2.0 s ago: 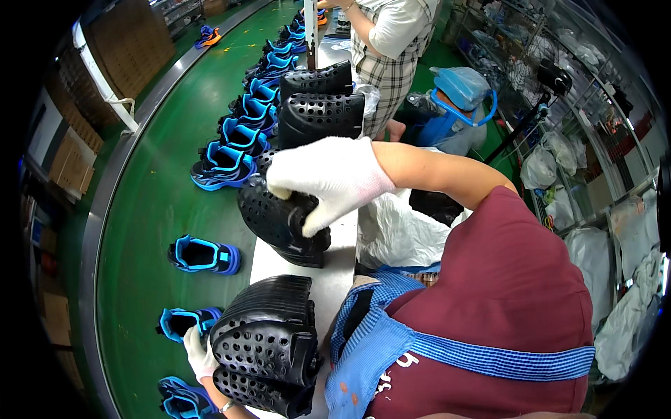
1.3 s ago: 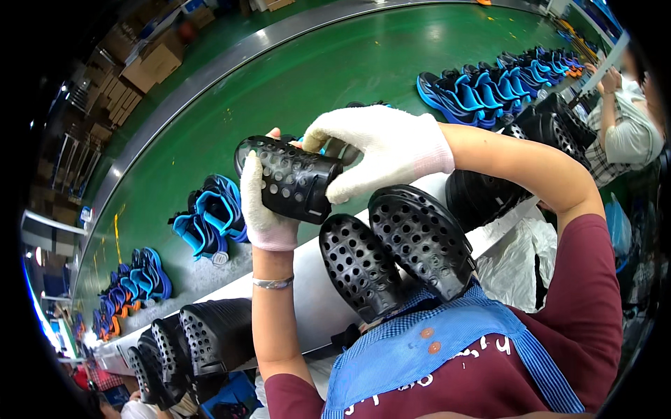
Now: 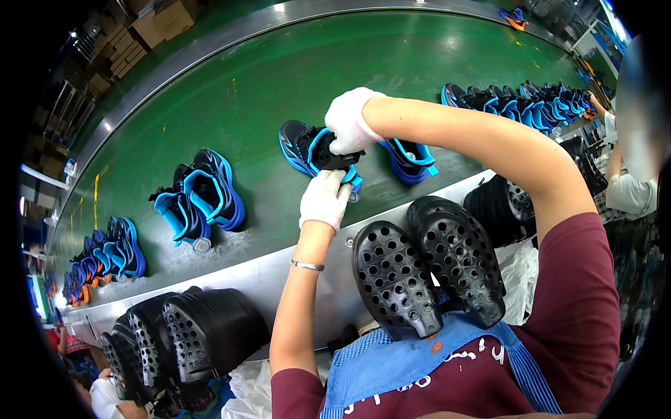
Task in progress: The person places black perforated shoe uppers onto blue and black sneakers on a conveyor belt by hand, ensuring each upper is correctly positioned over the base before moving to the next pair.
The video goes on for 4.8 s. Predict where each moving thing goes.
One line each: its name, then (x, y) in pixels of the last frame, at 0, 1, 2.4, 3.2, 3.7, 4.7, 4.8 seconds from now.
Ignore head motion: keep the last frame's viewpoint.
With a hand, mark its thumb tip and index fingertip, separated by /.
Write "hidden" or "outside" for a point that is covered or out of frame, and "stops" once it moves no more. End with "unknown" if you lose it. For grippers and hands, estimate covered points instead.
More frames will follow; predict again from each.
black perforated shoe insert: (559, 176) (559, 176) (559, 176) (559, 176) (559, 176) (588, 172) (585, 158)
blue and black sneaker: (315, 155) (310, 159) (308, 174) (305, 171) (280, 168) (290, 156) (289, 159)
left hand: (349, 184)/(345, 174) (353, 189)/(346, 184) (319, 174)/(307, 177) (318, 177)/(304, 179) (295, 160)/(283, 156) (330, 165)/(323, 138) (358, 157)/(351, 131)
right hand: (343, 148)/(356, 137) (328, 157)/(325, 153) (562, 195)/(564, 186) (580, 206)/(582, 199) (594, 194)/(595, 190) (583, 202)/(597, 190) (583, 194)/(598, 175)

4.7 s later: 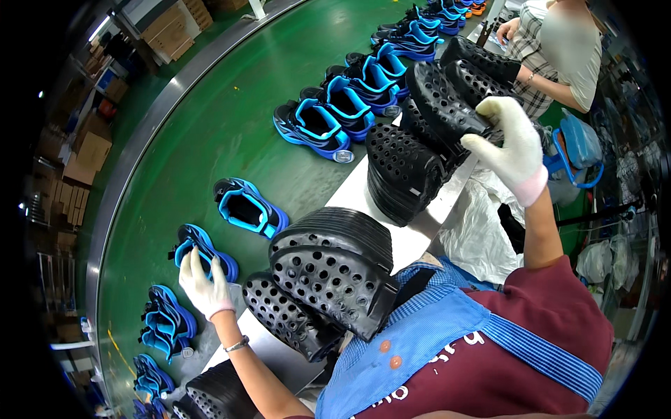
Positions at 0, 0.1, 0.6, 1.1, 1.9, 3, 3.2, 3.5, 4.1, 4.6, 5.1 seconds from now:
black perforated shoe insert: (446, 103) (409, 102) (193, 258) (229, 222) (255, 204) hidden hidden hidden hidden hidden hidden
blue and black sneaker: (204, 255) (197, 266) stops
blue and black sneaker: (252, 207) (252, 207) (252, 207) (252, 207) (235, 214) (236, 216) (236, 213) (232, 222) (228, 244) (234, 239) (232, 241)
left hand: (212, 262)/(194, 248) (218, 250)/(202, 234) (163, 287)/(178, 222) (224, 240)/(226, 223) (277, 223)/(271, 215) (290, 210)/(284, 209) (289, 206)/(283, 203) (285, 211)/(281, 208) (277, 223)/(268, 214) (313, 313)/(303, 311) (309, 315)/(303, 313)
right hand: (470, 139)/(484, 109) (444, 144)/(454, 102) (214, 267)/(194, 238) (237, 229)/(252, 203) (241, 204)/(266, 189) (249, 196)/(251, 188) (250, 188)/(252, 182) (249, 194)/(249, 185) (238, 196)/(238, 186) (231, 199)/(230, 190) (227, 200)/(227, 189)

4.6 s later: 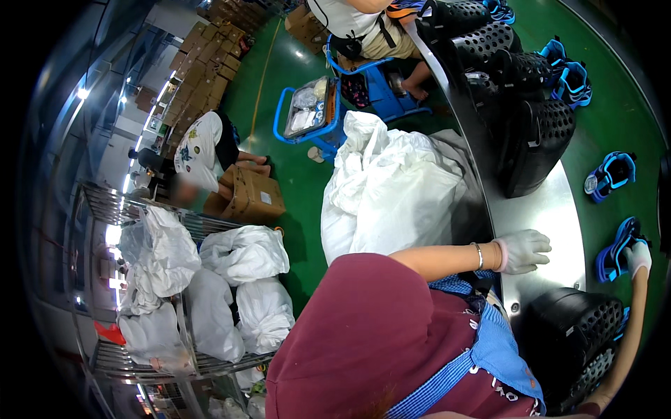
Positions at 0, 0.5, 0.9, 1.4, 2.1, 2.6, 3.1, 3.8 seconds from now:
blue and black sneaker: (619, 249) (618, 245) (618, 242) (604, 214) stops

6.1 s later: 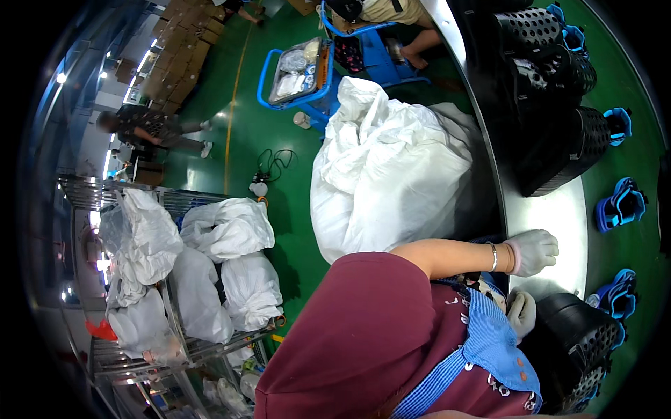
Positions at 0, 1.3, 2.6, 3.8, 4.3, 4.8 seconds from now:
left hand: (544, 265)/(547, 263) (570, 260)/(575, 256) (584, 255)/(583, 255) (591, 219)/(592, 215) (591, 224)/(602, 209) (590, 290)/(604, 278)
right hand: (520, 298)/(517, 295) (503, 315)/(502, 311) (471, 388)/(467, 388) (510, 362)/(506, 361) (512, 360)/(507, 359) (513, 346)/(510, 343)

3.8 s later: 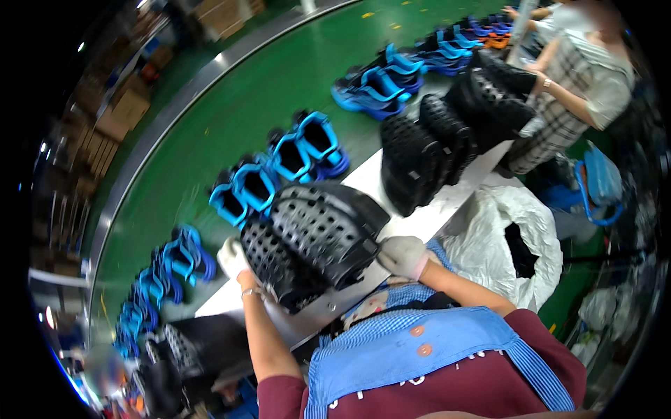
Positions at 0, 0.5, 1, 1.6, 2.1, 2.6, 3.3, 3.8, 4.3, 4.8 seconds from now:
black perforated shoe insert: (411, 145) (411, 145) (411, 145) (411, 145) (411, 145) (411, 145) (419, 139) (313, 117) (220, 191) (262, 180)
blue and black sneaker: (230, 202) (230, 202) hidden hidden (216, 212) (253, 171) (248, 170) (248, 170) (248, 170) (241, 175)
left hand: (236, 242)/(235, 240) (238, 245)/(222, 238) (275, 213)/(259, 201) (285, 191)/(271, 176) (241, 237)/(224, 225) (270, 195)/(261, 186) (255, 209)/(245, 194) (206, 182)/(214, 162) (177, 185)/(193, 173) (262, 201)/(254, 193)
right hand: (380, 254)/(384, 253) (377, 251)/(382, 251) (364, 268)/(366, 267) (357, 262)/(359, 259) (377, 260)/(381, 258) (453, 158)/(452, 152) (441, 159)/(435, 126) (350, 136)/(336, 88) (219, 199)/(234, 173) (254, 177)/(276, 159)

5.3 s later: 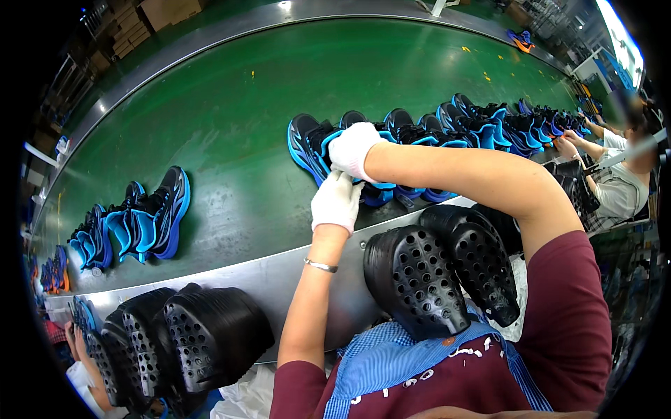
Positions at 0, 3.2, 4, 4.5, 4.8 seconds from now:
black perforated shoe insert: hidden hidden (355, 299) (340, 228) (313, 190)
blue and black sneaker: (317, 152) (242, 195) stops
blue and black sneaker: hidden (325, 164) (338, 236) (306, 174) (302, 168)
left hand: (360, 184)/(350, 175) (356, 209)/(341, 186) (297, 190)/(305, 160) (335, 221)/(328, 199) (334, 201)/(328, 188)

